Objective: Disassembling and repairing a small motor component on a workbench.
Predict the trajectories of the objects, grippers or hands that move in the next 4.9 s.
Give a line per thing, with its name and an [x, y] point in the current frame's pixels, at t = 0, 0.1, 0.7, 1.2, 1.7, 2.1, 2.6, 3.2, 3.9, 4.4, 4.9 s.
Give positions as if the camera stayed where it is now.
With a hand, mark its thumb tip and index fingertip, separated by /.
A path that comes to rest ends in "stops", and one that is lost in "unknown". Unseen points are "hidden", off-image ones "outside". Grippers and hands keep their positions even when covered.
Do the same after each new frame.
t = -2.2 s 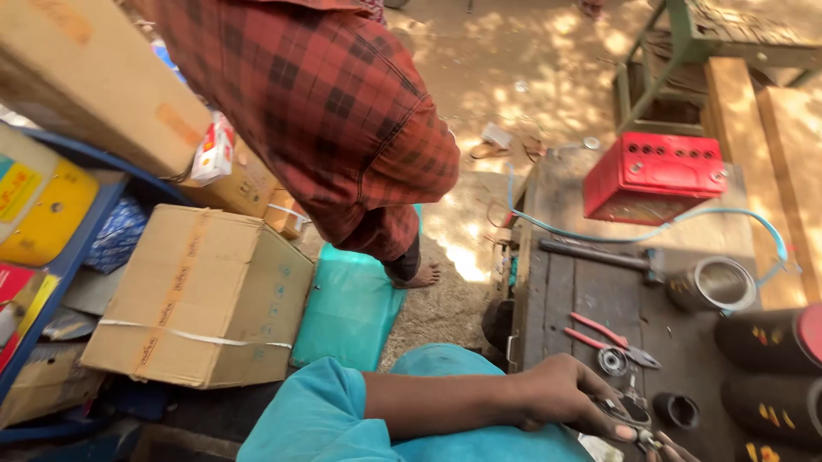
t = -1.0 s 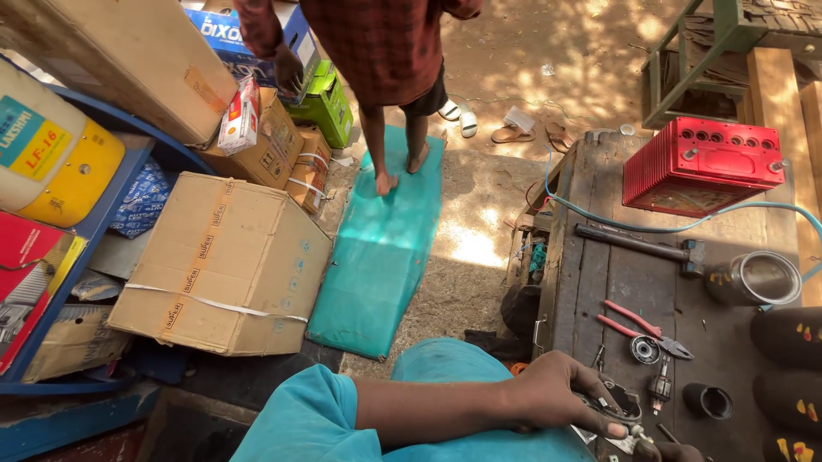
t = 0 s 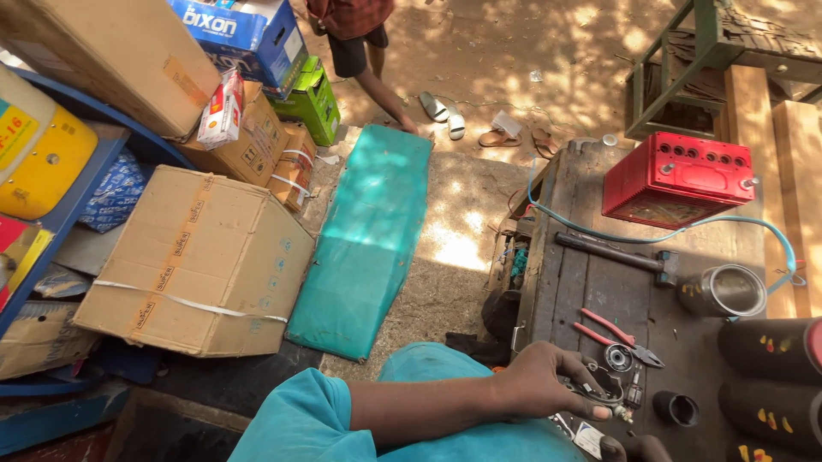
round metal motor end housing: [600, 388] [609, 407] [605, 424] [604, 421] [618, 410] [621, 404] [623, 399] [670, 458] [659, 461] [655, 459] [652, 449]
left hand: [601, 425]/[596, 404] [604, 433]/[600, 412] [605, 461]/[609, 435] [601, 455]/[609, 429] [601, 447]/[615, 422] [615, 447]/[629, 422] [619, 424]/[616, 414] outside outside outside outside/[636, 457]

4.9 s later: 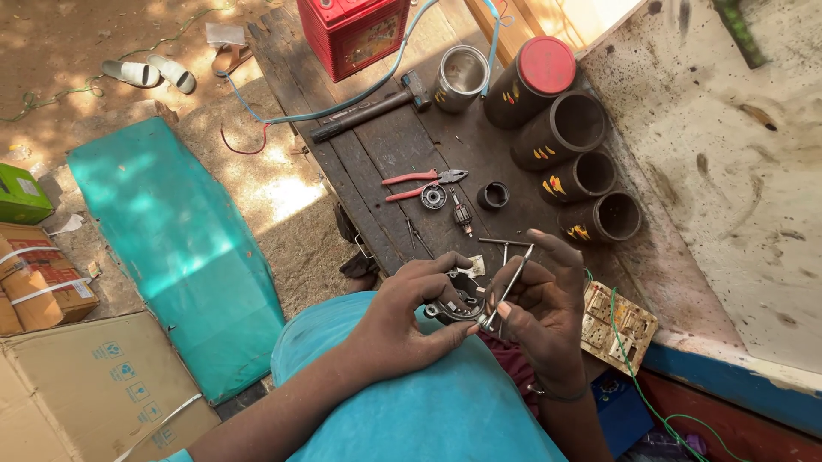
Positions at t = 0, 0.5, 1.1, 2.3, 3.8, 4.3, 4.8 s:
round metal motor end housing: [460, 298] [451, 294] [457, 269] [457, 252] [451, 319] [460, 322] [466, 325]
small silver open-end wrench: [510, 284] [496, 289] hidden [492, 315] hidden [500, 349] hidden
left hand: [470, 338]/[454, 315] [467, 337]/[447, 315] [477, 313]/[453, 286] [484, 261]/[462, 223] [506, 354]/[450, 310] [496, 312]/[491, 310] [495, 309]/[498, 320]
right hand: [500, 304]/[535, 230] [498, 286]/[507, 254] [484, 288]/[474, 278] [469, 325]/[485, 300] [512, 332]/[540, 295] [509, 350]/[559, 304] [481, 354]/[512, 324]

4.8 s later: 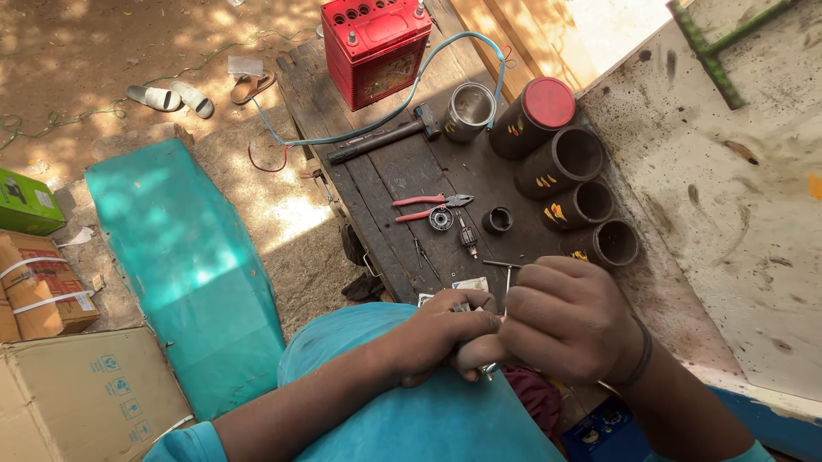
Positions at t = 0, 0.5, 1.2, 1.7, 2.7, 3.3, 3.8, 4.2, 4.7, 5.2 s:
round metal motor end housing: [470, 334] [469, 344] [470, 341] [464, 332] [477, 298] [480, 335] [485, 334] [484, 322] [468, 310] [464, 315]
small silver open-end wrench: hidden hidden [502, 348] [493, 347] [509, 335] [523, 314] [533, 305] [550, 289] stops
left hand: [498, 318]/[500, 331] [496, 325]/[502, 338] [501, 319]/[497, 328] [490, 317]/[489, 318] [493, 302]/[479, 272] [508, 417]/[493, 302] [510, 413]/[501, 305] [511, 353]/[505, 287] [493, 366]/[493, 289] [482, 370]/[479, 293]
right hand: [486, 352]/[516, 324] [499, 340]/[501, 320] [510, 355]/[531, 332] [492, 354]/[502, 330] [495, 338]/[512, 330] [519, 318]/[519, 310] [540, 310]/[541, 301] [505, 324]/[507, 314] [498, 331]/[503, 313] [495, 320]/[498, 309]

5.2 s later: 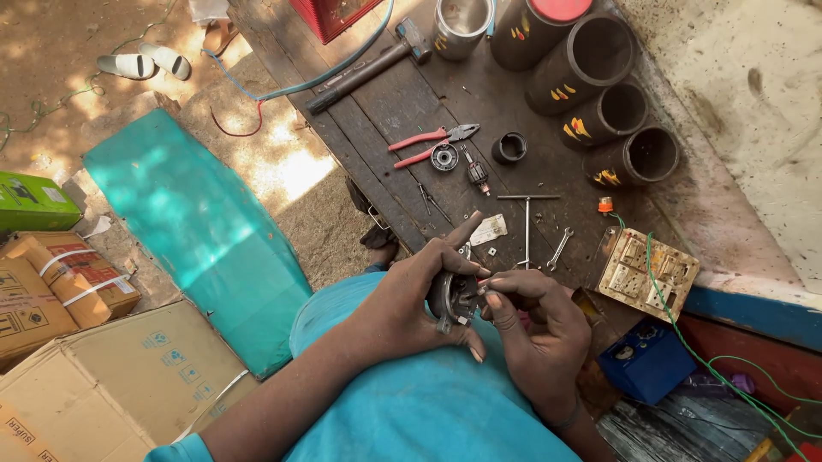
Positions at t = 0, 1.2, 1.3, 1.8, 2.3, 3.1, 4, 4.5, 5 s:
round metal motor end housing: [456, 298] [453, 289] [453, 289] [467, 306] [464, 313] [471, 318] [472, 325] [467, 322] [467, 316]
left hand: [482, 356]/[470, 271] [478, 348]/[479, 242] [478, 350]/[480, 241] [489, 359]/[475, 258] [493, 374]/[483, 276] [498, 382]/[483, 279] [502, 369]/[489, 292] [499, 359]/[483, 285] [502, 346]/[484, 278]
right hand: [493, 296]/[496, 283] [471, 291]/[469, 271] [469, 291]/[469, 271] [490, 311]/[485, 300] [487, 320]/[492, 311] [500, 320]/[505, 309] [490, 311]/[498, 307] stops

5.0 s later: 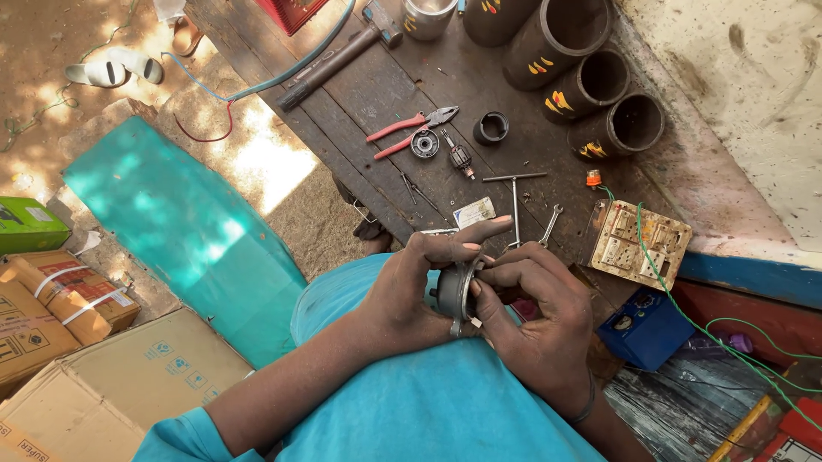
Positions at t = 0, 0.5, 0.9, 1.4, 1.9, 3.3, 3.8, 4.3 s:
round metal motor end housing: [456, 293] [456, 289] [456, 288] [457, 286] [452, 271] [368, 217] [388, 195] [387, 195]
left hand: [495, 319]/[468, 253] [494, 328]/[471, 252] [495, 324]/[469, 250] [495, 322]/[467, 249] [483, 319]/[455, 233] [388, 215]/[375, 195] [375, 199]/[390, 166] [375, 194]/[390, 167]
right hand: [478, 286]/[483, 280] [474, 281]/[481, 274] [477, 280]/[478, 273] [478, 276]/[479, 269] [480, 277]/[482, 268] [447, 232]/[456, 230] [446, 233]/[454, 230] [461, 232]/[468, 229]

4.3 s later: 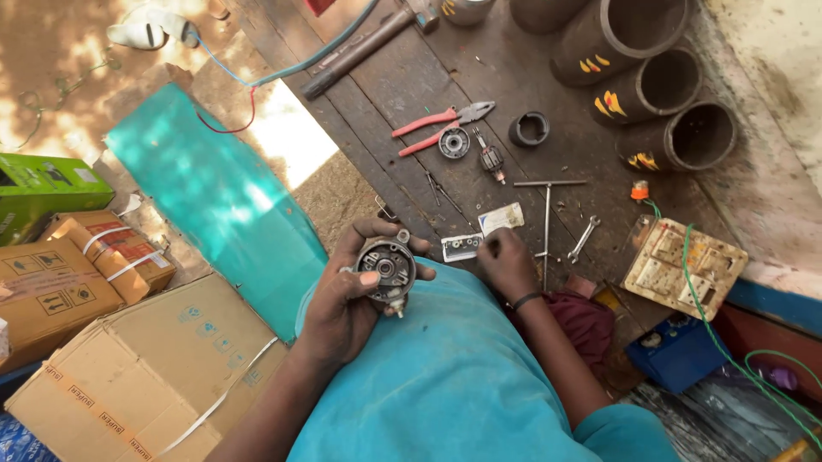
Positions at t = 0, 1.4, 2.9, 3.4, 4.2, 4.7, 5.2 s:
round metal motor end housing: [387, 268] [366, 375] [429, 290] [392, 222] [399, 326] [348, 403] [368, 419]
left hand: [372, 274]/[394, 228] [349, 367]/[393, 323] [420, 278]/[440, 257] [372, 242]/[396, 206] [309, 320]/[394, 300] [265, 363]/[385, 351] [318, 352]/[407, 374]
right hand: [481, 245]/[489, 242] [390, 373]/[380, 362] unknown

